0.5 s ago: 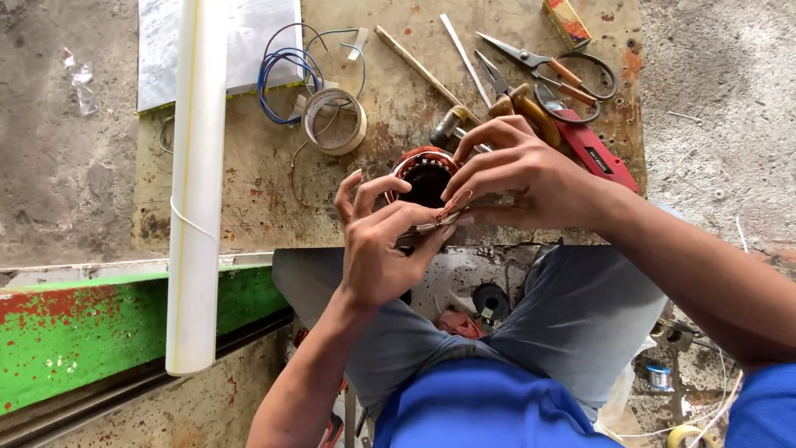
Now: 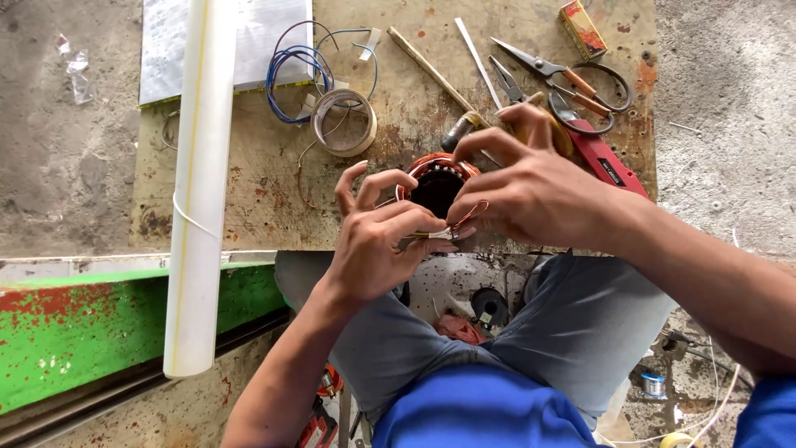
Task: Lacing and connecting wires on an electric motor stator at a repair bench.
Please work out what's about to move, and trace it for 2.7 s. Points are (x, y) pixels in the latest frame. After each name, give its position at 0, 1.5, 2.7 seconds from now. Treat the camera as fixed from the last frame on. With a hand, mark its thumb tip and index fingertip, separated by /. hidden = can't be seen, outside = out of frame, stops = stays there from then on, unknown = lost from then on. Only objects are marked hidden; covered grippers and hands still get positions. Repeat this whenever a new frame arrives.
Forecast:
copper-wound motor stator: (438, 192) (424, 200) (420, 201)
bundle of yellow and green lead wires: (429, 235) (393, 239) (384, 255)
left hand: (453, 240)/(442, 226) (379, 241)/(381, 231) (366, 287)/(390, 283)
right hand: (464, 231)/(445, 221) (436, 248)/(429, 230) (433, 251)/(425, 230)

